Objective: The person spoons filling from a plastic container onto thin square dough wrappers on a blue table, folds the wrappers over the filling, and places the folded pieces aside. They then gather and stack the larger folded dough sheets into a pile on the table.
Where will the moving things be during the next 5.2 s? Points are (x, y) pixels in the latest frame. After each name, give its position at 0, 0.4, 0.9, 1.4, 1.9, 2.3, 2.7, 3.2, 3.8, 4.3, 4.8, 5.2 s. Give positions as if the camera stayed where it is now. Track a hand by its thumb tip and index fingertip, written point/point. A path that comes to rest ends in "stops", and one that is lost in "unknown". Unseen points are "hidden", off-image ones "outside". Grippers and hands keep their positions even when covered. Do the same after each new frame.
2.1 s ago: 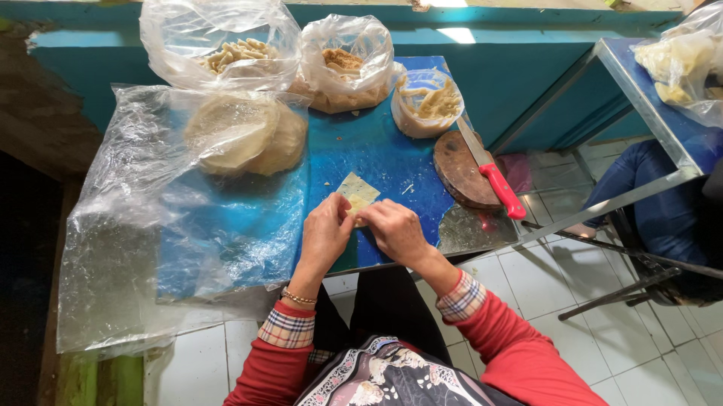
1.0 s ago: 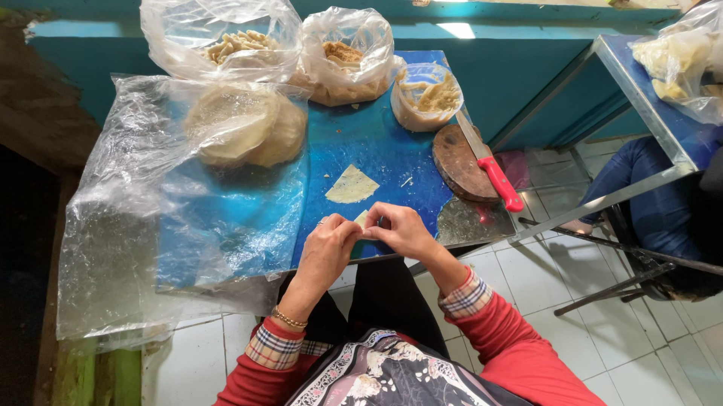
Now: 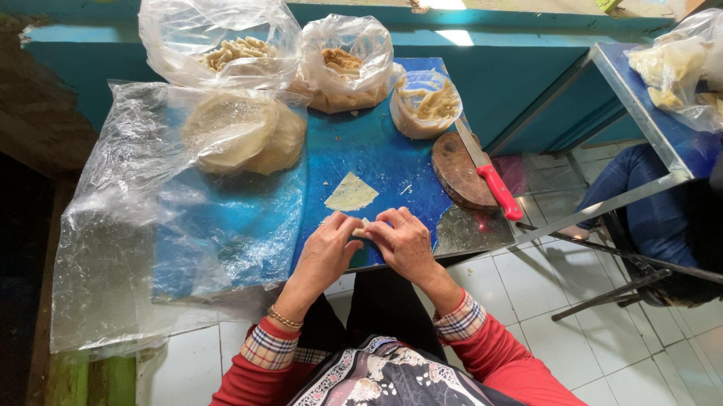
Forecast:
small dough wrapper: (361, 229) (359, 222) (358, 200) hidden hidden hidden hidden hidden hidden hidden hidden hidden
small white plastic spoon: hidden hidden hidden hidden hidden (359, 65) (373, 141) (365, 185) (369, 180) hidden hidden hidden
left hand: (358, 244)/(358, 231) (360, 232)/(353, 215) (346, 209)/(347, 208) (359, 227)/(352, 212) (359, 226)/(353, 215) (356, 224)/(352, 214) (338, 211)/(340, 198) (347, 204)/(356, 188) (338, 212)/(345, 195) (334, 213)/(329, 200) (335, 210)/(330, 203) (329, 207)/(328, 202)
right hand: (368, 234)/(370, 229) (368, 238)/(366, 217) (368, 204)/(368, 195) (314, 14)/(311, 8) (353, 78)/(361, 76) (371, 60)/(374, 66) (398, 134)/(396, 139) (385, 178)/(384, 178) (394, 174)/(389, 172) (359, 58)/(361, 58) (428, 125)/(425, 120) (431, 120)/(433, 118)

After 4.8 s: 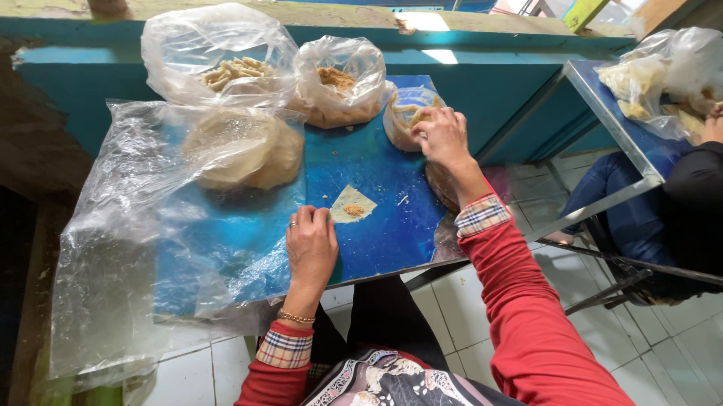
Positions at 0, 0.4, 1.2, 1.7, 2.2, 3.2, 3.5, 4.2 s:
left hand: (332, 223)/(328, 217) (327, 220)/(325, 215) (334, 212)/(340, 200) (333, 212)/(327, 210) (348, 213)/(344, 205) (339, 198)/(335, 195) stops
right hand: (419, 138)/(416, 134) (421, 133)/(423, 132) (376, 193)/(353, 183) (366, 205)/(371, 198) (358, 218)/(357, 196) (352, 209)/(353, 206) (345, 201)/(349, 196) (350, 199)/(351, 190)

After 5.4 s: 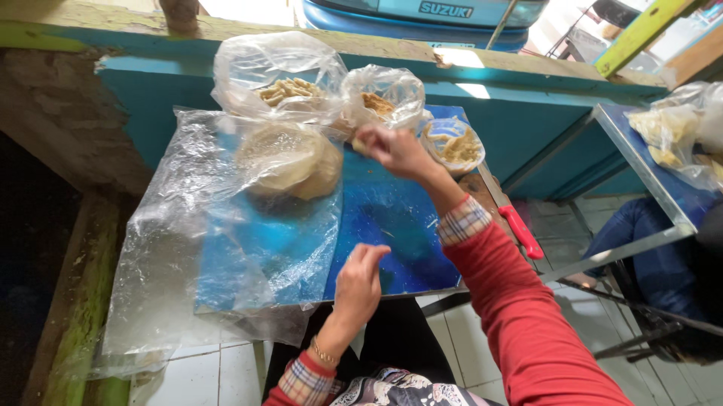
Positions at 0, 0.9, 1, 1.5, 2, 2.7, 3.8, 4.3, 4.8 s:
large clear plastic bag of dough sheets: (229, 229) (225, 207) (221, 200) (241, 196) (301, 260) (282, 264) stops
left hand: (375, 260)/(386, 249) (266, 298)/(266, 294) (257, 280)/(261, 278) (255, 244)/(255, 240) (340, 382)/(350, 385) outside/(371, 358) (327, 281)/(325, 275) (337, 246)/(333, 241) (317, 275)/(312, 269)
right hand: (369, 148)/(360, 135) (310, 268)/(305, 242) (347, 227)/(339, 218) (355, 311)/(354, 310) (404, 368)/(404, 369) (389, 364)/(398, 308) (425, 340)/(424, 346) unknown

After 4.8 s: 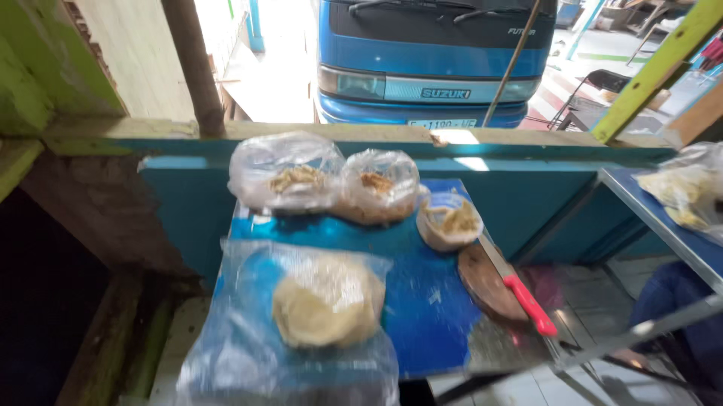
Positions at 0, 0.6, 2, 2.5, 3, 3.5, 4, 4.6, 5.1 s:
large clear plastic bag of dough sheets: (296, 327) (290, 356) (237, 347) (237, 347) (234, 328) (258, 278) (255, 280) (230, 325) (230, 325)
stack of round yellowish dough sheets: hidden hidden hidden hidden hidden hidden (293, 249) outside (394, 309)
left hand: (326, 354)/(321, 347) outside outside outside/(291, 384) (298, 320)/(295, 303) (300, 234)/(297, 230) (296, 214)/(293, 211) outside (353, 292)/(362, 267)
right hand: (431, 395)/(432, 393) outside (331, 393)/(337, 359) outside/(332, 374) (335, 373)/(324, 363) (329, 294)/(335, 278) (325, 329)/(315, 288) (338, 369)/(315, 319) outside

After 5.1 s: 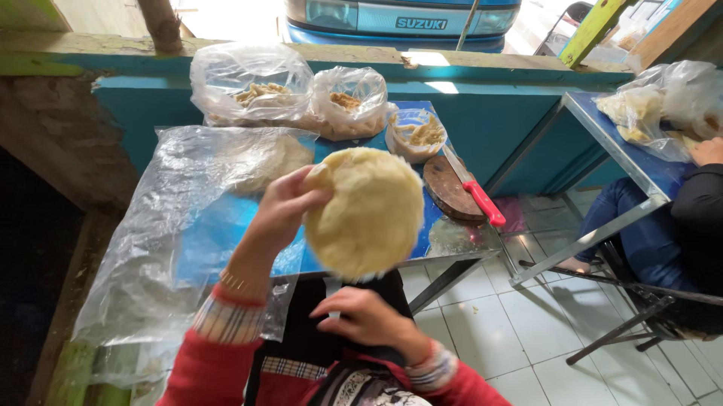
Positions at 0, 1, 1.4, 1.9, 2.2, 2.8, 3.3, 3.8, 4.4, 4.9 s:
stack of round yellowish dough sheets: (363, 212) (350, 204) (354, 197) (356, 208) (348, 204) (231, 182) (334, 164) (331, 175) (339, 186) (318, 170)
stack of round pale dough sheets: hidden hidden hidden (373, 157) (376, 163) (343, 192) (350, 194) stops
red-handled knife: (470, 185) (470, 185) (470, 185) (470, 185) (470, 185) (470, 185) (471, 187) (456, 215) (394, 172) (389, 181)
round wooden cutting board: (452, 189) (452, 189) (452, 189) (452, 189) (452, 189) (452, 189) (452, 189) (449, 206) (438, 209) (438, 209)
left hand: (323, 197)/(332, 176) (334, 196)/(335, 188) (339, 198)/(341, 184) (342, 195)/(339, 196) (340, 193)/(339, 179) (227, 177)/(213, 155) (318, 159)/(315, 137) (319, 169)/(318, 149) (325, 176)/(333, 160) (300, 161)/(308, 151)
right hand: (324, 330)/(316, 317) (389, 197)/(386, 187) (356, 213)/(370, 184) (409, 179)/(407, 170) (417, 181)/(412, 173) (373, 207)/(377, 191) (456, 200)/(473, 185) (450, 232)/(473, 217) (400, 183)/(411, 177) (400, 207)/(403, 186)

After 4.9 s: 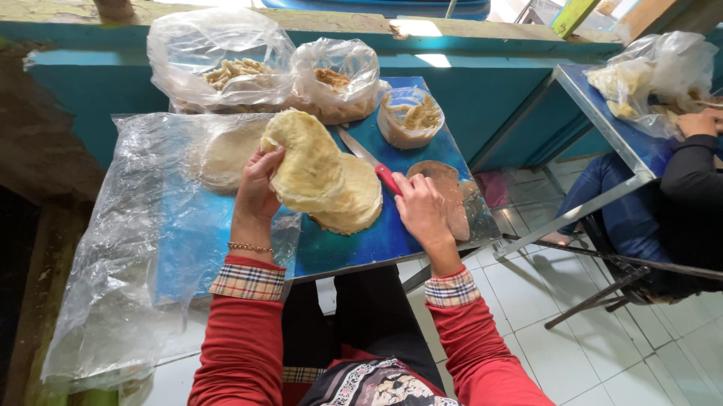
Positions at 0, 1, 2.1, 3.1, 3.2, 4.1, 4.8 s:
stack of round yellowish dough sheets: (303, 160) (342, 174) (267, 149) (249, 160) stops
thin layer of round dough sheets: hidden hidden hidden (349, 165) (351, 162) (334, 183) (362, 210)
red-handled knife: (381, 169) (449, 161) stops
left hand: (281, 151)/(291, 138) (316, 167)/(325, 152) (245, 146)/(225, 123) (326, 186)/(328, 175) (326, 185)/(326, 180) (318, 163)/(334, 162) (337, 194)/(352, 194)
right hand: (393, 197)/(395, 174) (442, 177)/(441, 168) (325, 211)/(330, 188) (368, 141)/(360, 144) (370, 134)/(363, 136) (350, 189)/(345, 180) (377, 174)/(377, 171)

